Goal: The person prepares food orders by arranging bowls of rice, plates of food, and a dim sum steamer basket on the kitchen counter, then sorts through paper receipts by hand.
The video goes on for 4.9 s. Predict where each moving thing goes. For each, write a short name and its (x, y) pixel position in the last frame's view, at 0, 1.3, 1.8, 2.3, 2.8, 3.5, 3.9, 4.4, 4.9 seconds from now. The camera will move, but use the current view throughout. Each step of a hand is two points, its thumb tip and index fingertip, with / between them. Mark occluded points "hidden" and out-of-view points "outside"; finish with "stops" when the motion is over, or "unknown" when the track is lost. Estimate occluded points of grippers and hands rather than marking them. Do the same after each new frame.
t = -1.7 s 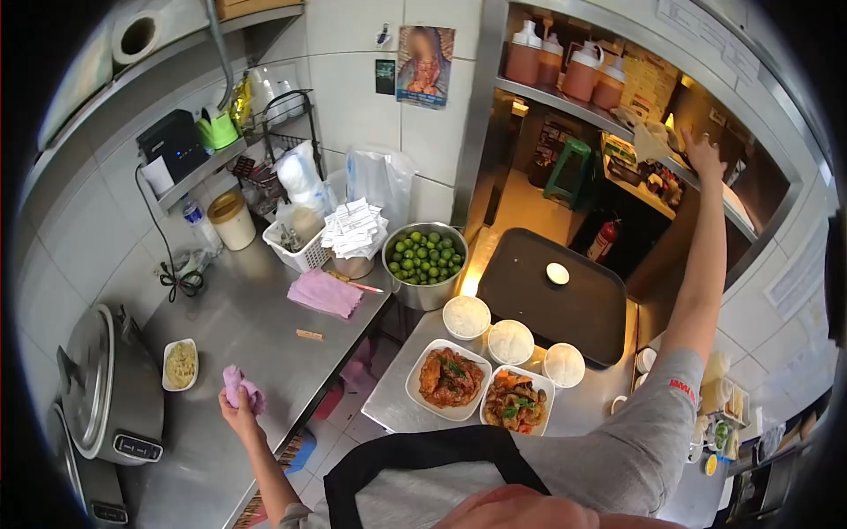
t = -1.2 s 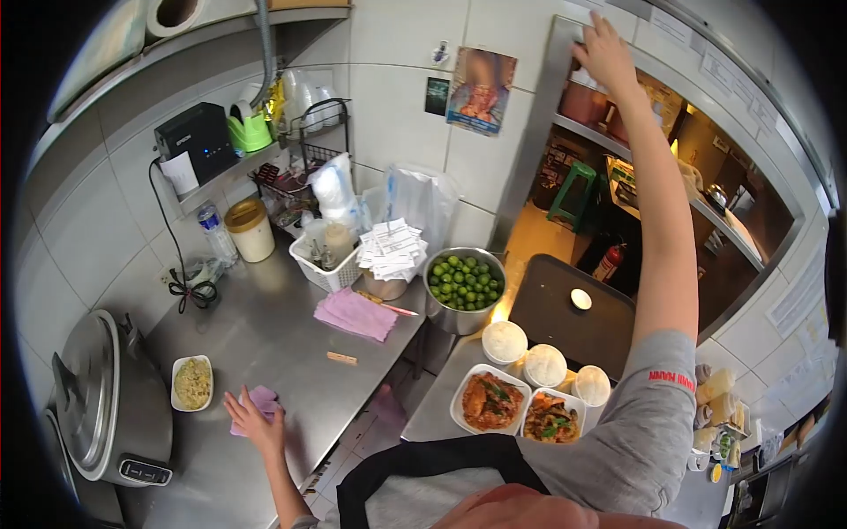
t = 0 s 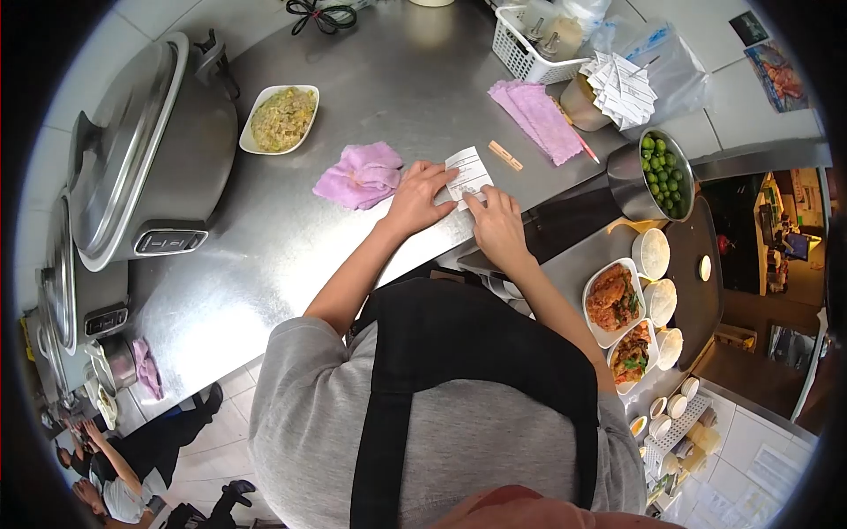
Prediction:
white paper receipt: (467, 176) (466, 178) (594, 111) (630, 91) hidden hidden hidden hidden hidden
wooden clothespin: hidden hidden hidden hidden hidden hidden (196, 384) (197, 391) (386, 407)
left hand: (450, 202)/(456, 171) (453, 196)/(456, 164) (577, 114)/(595, 108) (624, 108)/(622, 69) (345, 343)/(349, 335) (206, 378)/(208, 373) (201, 383)/(199, 377) (202, 393)/(201, 390) (380, 418)/(374, 411)
right hand: (479, 216)/(470, 197) (516, 199)/(515, 183) (559, 351)/(567, 338) (549, 401)/(561, 391) (491, 395)/(490, 383) (459, 417)/(463, 409) (432, 430)/(438, 423) (432, 419)/(437, 413) (387, 425)/(387, 411)

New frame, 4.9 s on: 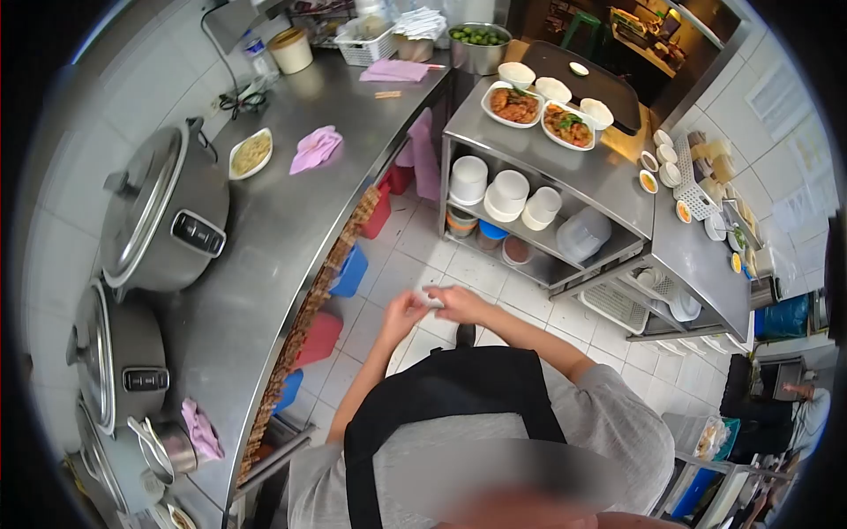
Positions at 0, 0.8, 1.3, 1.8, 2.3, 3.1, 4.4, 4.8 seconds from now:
wooden clothespin: (386, 94) (386, 94) (381, 102) (443, 174) (379, 194) hidden hidden hidden
wooden clothespin: (429, 299) hidden hidden (524, 123) stops
white dish of fried rice: (250, 153) (250, 153) (250, 153) (250, 153) (250, 153) (250, 153) (262, 153) (309, 113)
white dish of pale fried strips: hidden hidden hidden hidden (325, 498) (325, 498) (236, 215) (276, 128)
left hand: (428, 308)/(419, 306) (374, 171)/(366, 165) (378, 152)/(366, 140) (437, 185)/(443, 187) (383, 192)/(386, 194) (343, 176)/(349, 171) (263, 283)/(256, 282) (288, 201)/(283, 197)
right hand: (438, 308)/(426, 289) (479, 129)/(480, 109) (389, 97)/(391, 93) (449, 164)/(448, 162) (490, 188)/(477, 173) (395, 146)/(382, 139) (278, 142)/(278, 145) (328, 108)/(331, 116)

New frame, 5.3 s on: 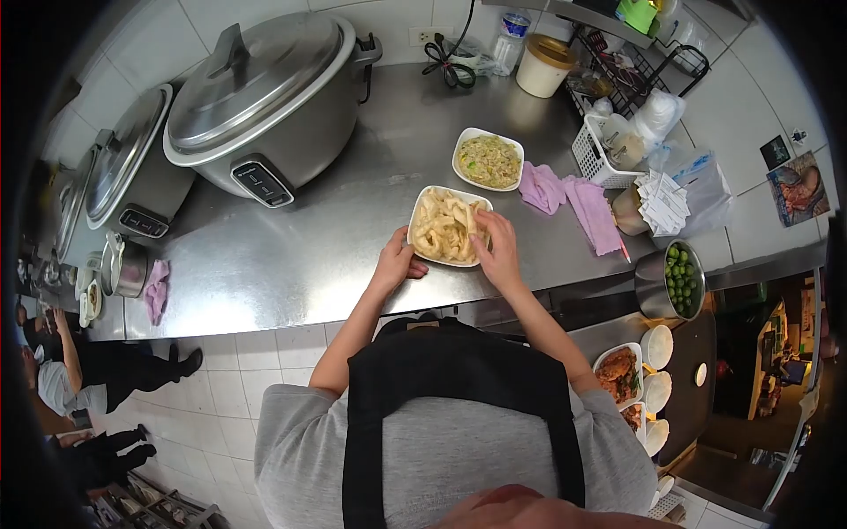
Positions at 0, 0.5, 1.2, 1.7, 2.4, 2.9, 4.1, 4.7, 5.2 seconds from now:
crumpled purple cloth: (541, 188) (541, 188) (541, 188) (536, 182) (498, 242) (521, 248) (523, 242) (513, 243) (513, 243)
white dish of pale fried strips: (449, 226) (442, 227) (444, 221) (453, 223) (428, 192) stops
left hand: (411, 246)/(412, 227) (411, 246)/(412, 228) (412, 241)/(412, 225) (415, 234)/(406, 215) (416, 234)/(420, 234) (530, 242)/(538, 238) (541, 253)/(548, 231) unknown
right hand: (473, 236)/(479, 215) (457, 231)/(466, 217) (459, 219)/(467, 205) (544, 188)/(549, 179) (521, 252)/(523, 238) (517, 295)/(528, 264) unknown

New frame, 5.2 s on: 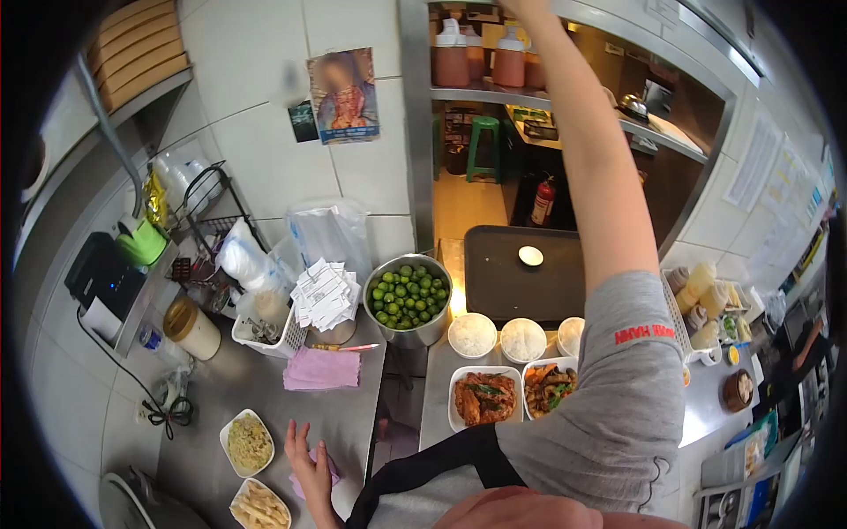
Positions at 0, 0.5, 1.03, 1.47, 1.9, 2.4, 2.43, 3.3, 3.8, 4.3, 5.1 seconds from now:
crumpled purple cloth: (322, 468) (322, 468) (322, 468) (322, 468) (322, 468) (322, 468) (322, 468) (322, 468) (322, 468) (307, 465) (685, 470)
round white plate: hidden hidden hidden hidden hidden hidden hidden hidden hidden (704, 487) (705, 400)
left hand: (320, 446)/(305, 428) (310, 456)/(293, 442) (329, 455)/(310, 437) (342, 471)/(317, 452) unknown

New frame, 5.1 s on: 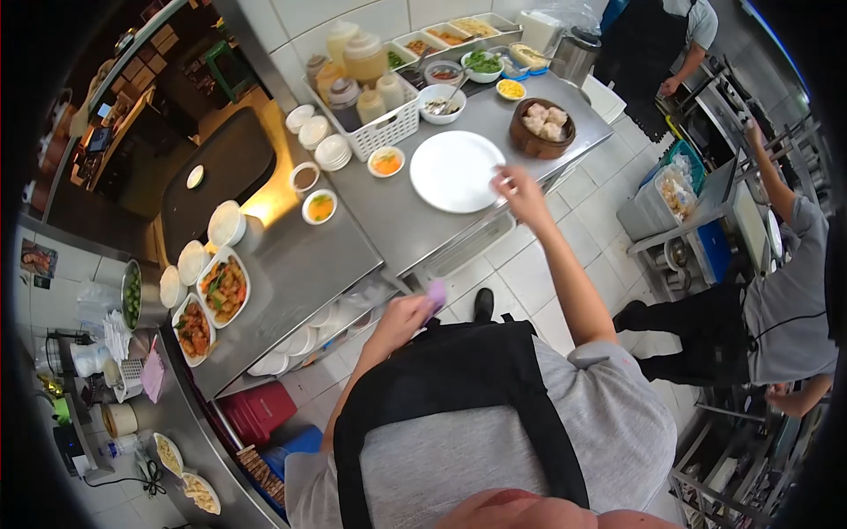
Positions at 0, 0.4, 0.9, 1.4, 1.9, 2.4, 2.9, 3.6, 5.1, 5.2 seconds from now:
crumpled purple cloth: (434, 295) (552, 195) (578, 180) (554, 168) (564, 163) (576, 125) (521, 91) (582, 128) (508, 130) (510, 125)
bamboo steamer basket of dumplings: (543, 127) (543, 127) (543, 127) (543, 127) (543, 128) (532, 133) (534, 129) (533, 130) (461, 161) (460, 163)
left hand: (428, 304)/(431, 304) (520, 161)/(529, 167) (565, 142)/(573, 150) (519, 112)/(512, 105) (521, 115)/(518, 106) (516, 109)/(522, 94) (506, 117)/(496, 117) (507, 121)/(503, 116) (427, 170)/(417, 164) (428, 181)/(415, 168)
right hand: (494, 189)/(499, 175) (578, 232)/(572, 233) (588, 232)/(585, 229) (545, 167)/(541, 146) (567, 154)/(564, 143) (556, 109)/(548, 105) (513, 97)/(500, 94) (562, 154)/(570, 130) (504, 135)/(496, 128) (506, 146)/(494, 132)

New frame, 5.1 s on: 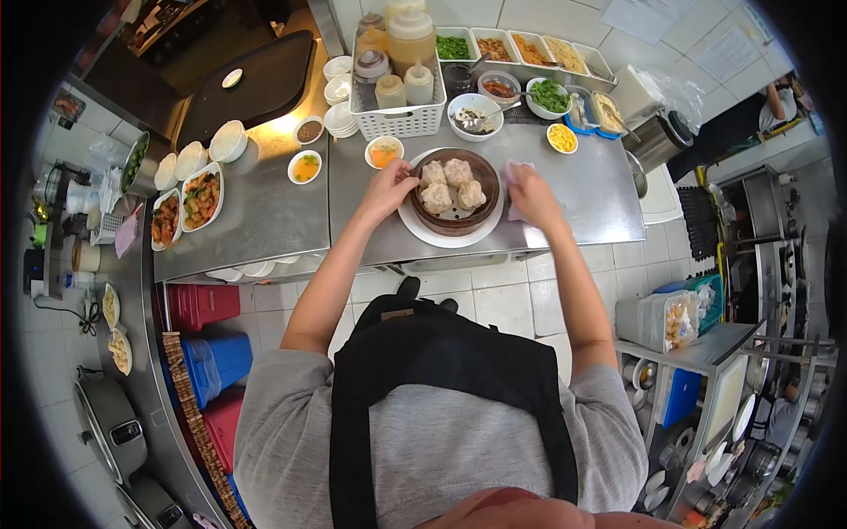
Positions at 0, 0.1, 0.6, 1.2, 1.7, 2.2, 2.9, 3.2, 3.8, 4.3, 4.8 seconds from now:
small squeeze bottle of brown sauce: (418, 85) (418, 85) (418, 85) (432, 79) (481, 219) (505, 207) (467, 113) (430, 72) hidden hidden hidden
left hand: (414, 183)/(411, 170) (408, 194)/(406, 174) (408, 231)/(396, 184) (273, 263)/(260, 233) (283, 233)/(279, 211) (285, 237)/(280, 216) (279, 259)/(271, 239) (303, 259)/(298, 239) (244, 378)/(247, 378) (191, 366)/(191, 365) (201, 374)/(201, 375)
right hand: (515, 186)/(512, 173) (508, 198)/(506, 178) (533, 198)/(544, 188) (416, 86)/(441, 75) (463, 222)/(476, 199) (494, 230)/(514, 205) (443, 116)/(458, 90) (414, 78)/(433, 53) (545, 172)/(558, 163) (529, 259)/(545, 254) (520, 312)/(537, 304)

